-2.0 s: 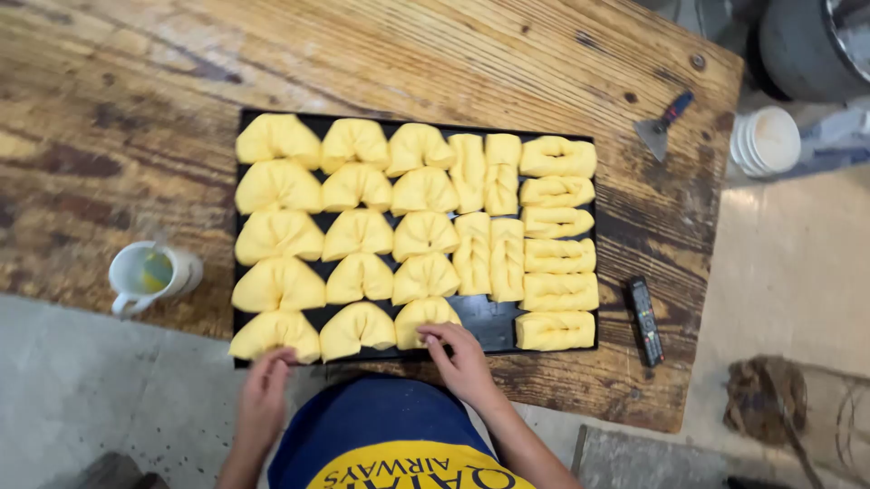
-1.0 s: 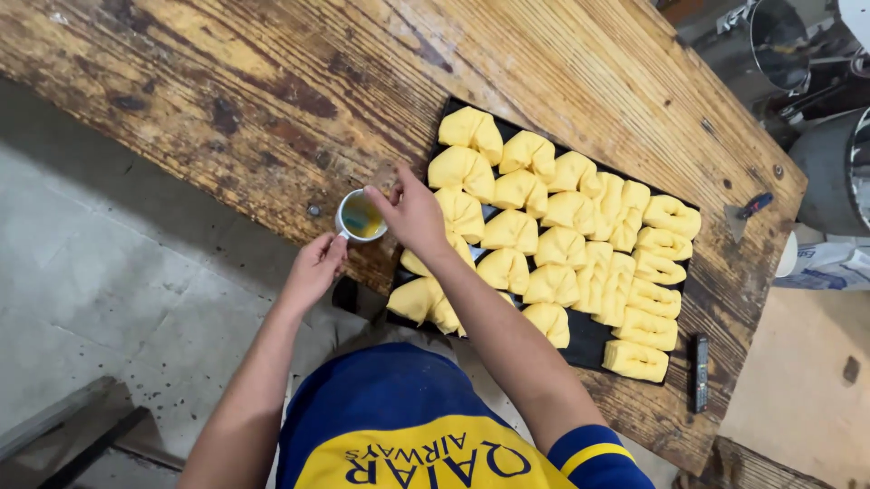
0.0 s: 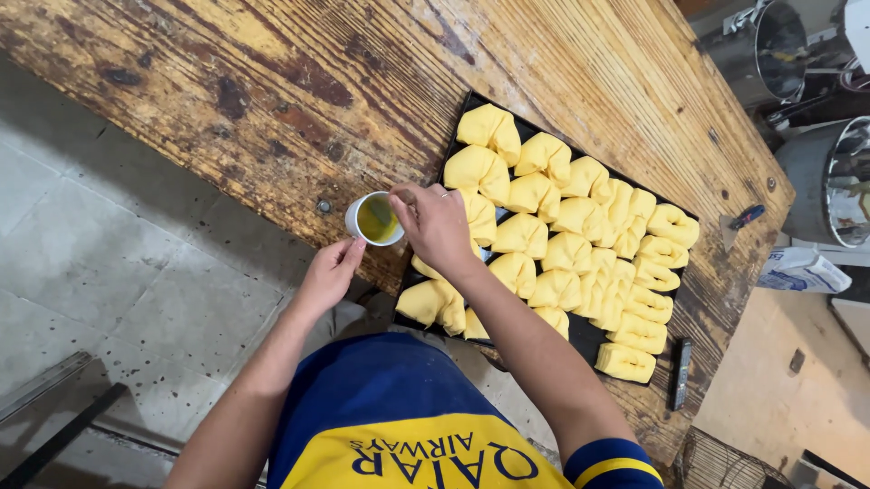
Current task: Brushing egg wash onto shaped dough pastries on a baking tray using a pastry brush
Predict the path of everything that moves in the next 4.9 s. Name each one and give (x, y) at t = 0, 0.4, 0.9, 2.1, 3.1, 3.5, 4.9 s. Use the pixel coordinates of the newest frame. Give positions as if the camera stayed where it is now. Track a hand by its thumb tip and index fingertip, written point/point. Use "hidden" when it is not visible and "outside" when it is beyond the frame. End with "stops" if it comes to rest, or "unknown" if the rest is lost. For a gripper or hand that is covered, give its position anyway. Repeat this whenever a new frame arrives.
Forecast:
white mug of egg wash: (375, 219) (376, 218) (374, 219) (376, 217) (404, 245) (411, 268) (404, 271)
pastry brush with teal bristles: (394, 202) (396, 204) (397, 205) (397, 204) (483, 252) (478, 309) (463, 326)
left hand: (362, 241)/(358, 270) (363, 242)/(356, 270) (363, 240)/(356, 270) (362, 241)/(354, 270) (386, 261)/(376, 292) (389, 281)/(369, 318) (385, 288)/(369, 323)
right hand: (393, 201)/(389, 196) (393, 200)/(391, 195) (388, 199)/(387, 195) (396, 199)/(394, 195) (528, 246)/(509, 247) (511, 299)/(495, 304) (480, 324)/(475, 324)

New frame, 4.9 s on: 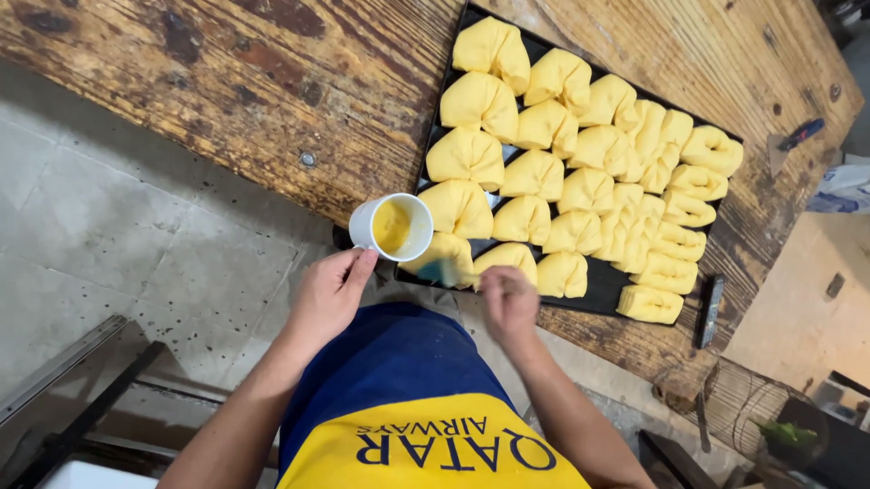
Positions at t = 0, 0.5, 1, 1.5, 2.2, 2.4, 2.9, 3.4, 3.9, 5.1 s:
white mug of egg wash: (391, 227) (409, 239) (431, 267) (453, 291) (428, 287) (407, 284) (393, 270) (397, 270) (422, 269) (423, 281)
pastry brush with teal bristles: (470, 277) (502, 292) (493, 298) (541, 320) (502, 212) (490, 208) (474, 184) (490, 203) (498, 256) (501, 250)
left hand: (373, 246)/(359, 285) (386, 267)/(386, 293) (407, 299)/(412, 320) (437, 319)/(439, 338) (414, 313)/(412, 345) (392, 309)/(386, 350) (380, 296)/(373, 335) (382, 292)/(374, 334) (402, 292)/(396, 333) (401, 309)/(401, 343)
right hand: (486, 276)/(481, 276) (521, 326)/(510, 312) (513, 328)/(499, 329) (582, 325)/(558, 319) (531, 198)/(518, 199) (513, 196)/(499, 203) (484, 176)/(477, 174) (512, 189)/(499, 199) (550, 239)/(545, 244) (524, 265)/(516, 256)

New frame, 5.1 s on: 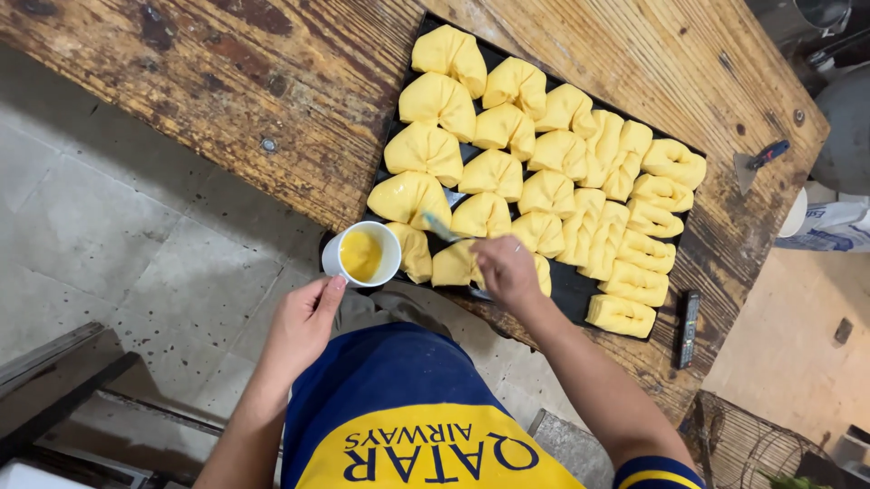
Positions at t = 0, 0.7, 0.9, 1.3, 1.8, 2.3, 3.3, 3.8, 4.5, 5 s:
white mug of egg wash: (363, 254) (311, 245) (316, 233) (343, 210) (353, 193) (319, 188) (330, 176) (383, 177) (374, 187) (362, 185)
pastry brush with teal bristles: (455, 240) (417, 163) (410, 159) (434, 193) (457, 135) (442, 97) (430, 155) (426, 184) (478, 174) (474, 176)
left hand: (337, 279)/(337, 317) (288, 276)/(301, 306) (292, 262)/(304, 290) (327, 230)/(331, 261) (335, 209)/(334, 248) (292, 208)/(306, 239) (300, 192)/(304, 227) (358, 187)/(347, 221) (348, 195)/(348, 226) (329, 200)/(336, 226)
right hand: (477, 255)/(471, 247) (431, 144)/(432, 149) (426, 138)/(424, 145) (477, 178)/(463, 183) (480, 123)/(467, 131) (458, 84)/(455, 94) (436, 155)/(433, 146) (445, 182)/(430, 194) (490, 185)/(485, 178) (497, 178)/(490, 186)

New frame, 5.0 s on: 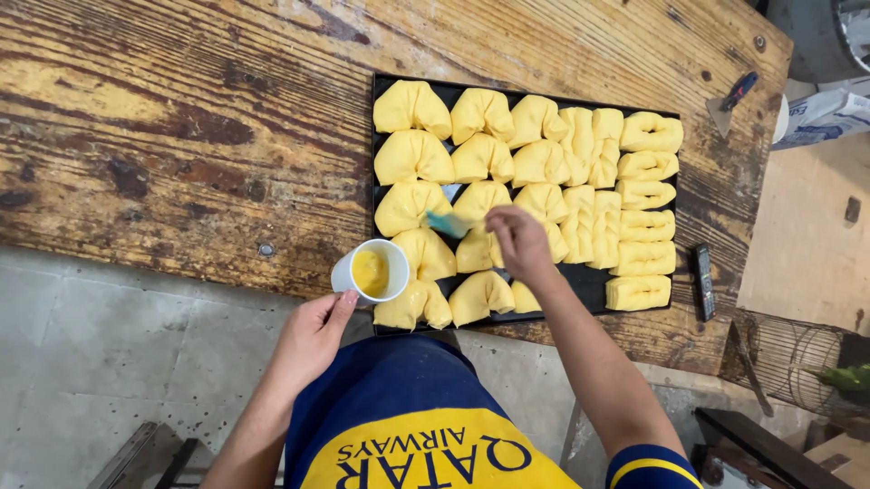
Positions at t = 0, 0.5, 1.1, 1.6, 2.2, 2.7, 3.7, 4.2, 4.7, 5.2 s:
white mug of egg wash: (371, 272) (369, 270) (358, 265) (360, 261) (372, 254) (355, 261) (329, 267) (330, 271) (347, 269) (403, 243)
pastry brush with teal bristles: (470, 224) (475, 154) (478, 163) (434, 190) (411, 244) (422, 136) (420, 136) (405, 73) (419, 130) (455, 238)
left hand: (346, 298)/(358, 316) (344, 295)/(355, 313) (333, 293)/(344, 317) (333, 287)/(343, 315) (350, 270)/(355, 305) (332, 277)/(340, 315) (316, 294)/(299, 331) (315, 298)/(306, 333) (325, 297)/(306, 330) (387, 265)/(367, 294)
right hand: (493, 221)/(488, 229) (486, 164)/(481, 158) (494, 165)/(486, 163) (445, 199)/(442, 197) (427, 237)/(417, 234) (429, 140)/(423, 129) (421, 109)/(417, 124) (409, 81)/(399, 75) (418, 135)/(407, 141) (494, 235)/(475, 237)

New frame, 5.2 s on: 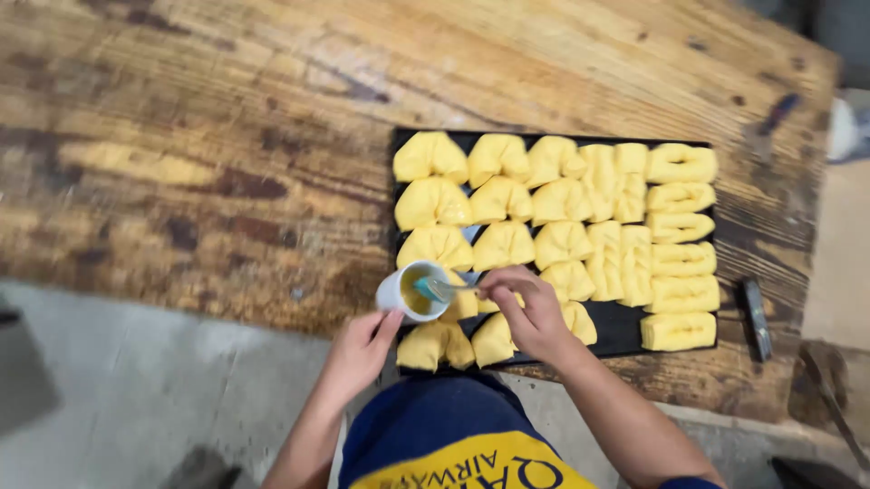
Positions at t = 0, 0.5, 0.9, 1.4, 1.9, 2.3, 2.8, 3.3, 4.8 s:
white mug of egg wash: (413, 291) (439, 265) (432, 299) (431, 306) (434, 313) (429, 323) (477, 352) (478, 381) (499, 408)
pastry brush with teal bristles: (459, 288) (520, 166) (493, 142) (512, 126) (490, 150) (511, 202) (515, 344) (544, 340) (556, 332)
left hand: (398, 312)/(380, 341) (424, 293)/(431, 320) (417, 326)/(429, 354) (411, 339)/(426, 364) (416, 341)/(432, 365) (417, 352)/(412, 385) (463, 367)/(452, 398) (462, 411)/(471, 428) (488, 437)/(497, 472)
right hand: (496, 285)/(479, 287) (565, 142)/(545, 154) (529, 120)/(518, 126) (535, 106)/(525, 116) (499, 137)/(493, 140) (548, 178)/(533, 189) (535, 340)/(521, 342) (566, 320)/(554, 324) (575, 337)/(565, 334)

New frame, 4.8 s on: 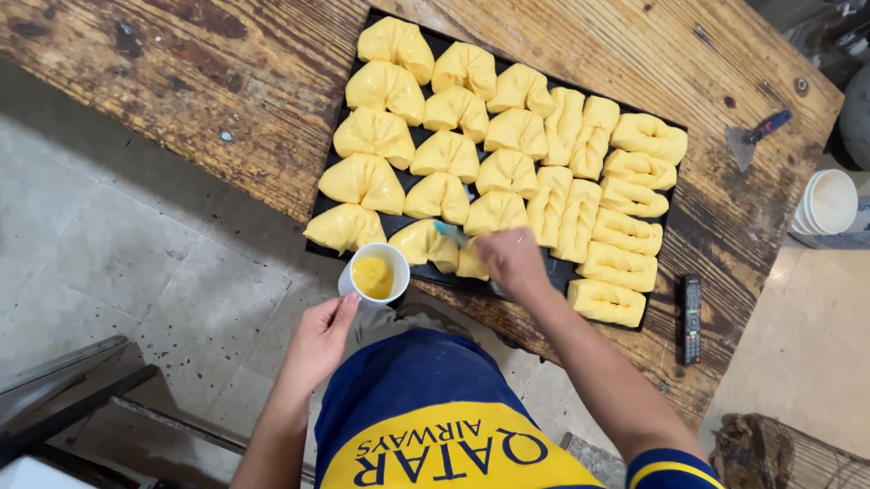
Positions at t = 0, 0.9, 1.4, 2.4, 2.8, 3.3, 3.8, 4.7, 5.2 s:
white mug of egg wash: (374, 274) (382, 267) (402, 266) (382, 243) (370, 228) (365, 219) (359, 213) (356, 205) (366, 213)
pastry brush with teal bristles: (466, 240) (485, 246) (508, 262) (468, 152) (458, 125) (438, 135) (435, 127) (464, 95) (423, 175)
left hand: (352, 296)/(351, 336) (357, 290)/(367, 314) (381, 284)/(382, 310) (362, 262)/(364, 295) (351, 245)/(352, 280) (346, 233)/(345, 273) (344, 231)/(326, 265) (340, 222)/(326, 257) (345, 232)/(339, 265)
right hand: (483, 249)/(474, 246) (499, 257)/(494, 252) (557, 256)/(533, 257) (476, 158)/(476, 167) (465, 136)/(457, 130) (438, 151)/(444, 164) (435, 153)/(434, 145) (475, 112)/(459, 107) (425, 200)/(427, 204)

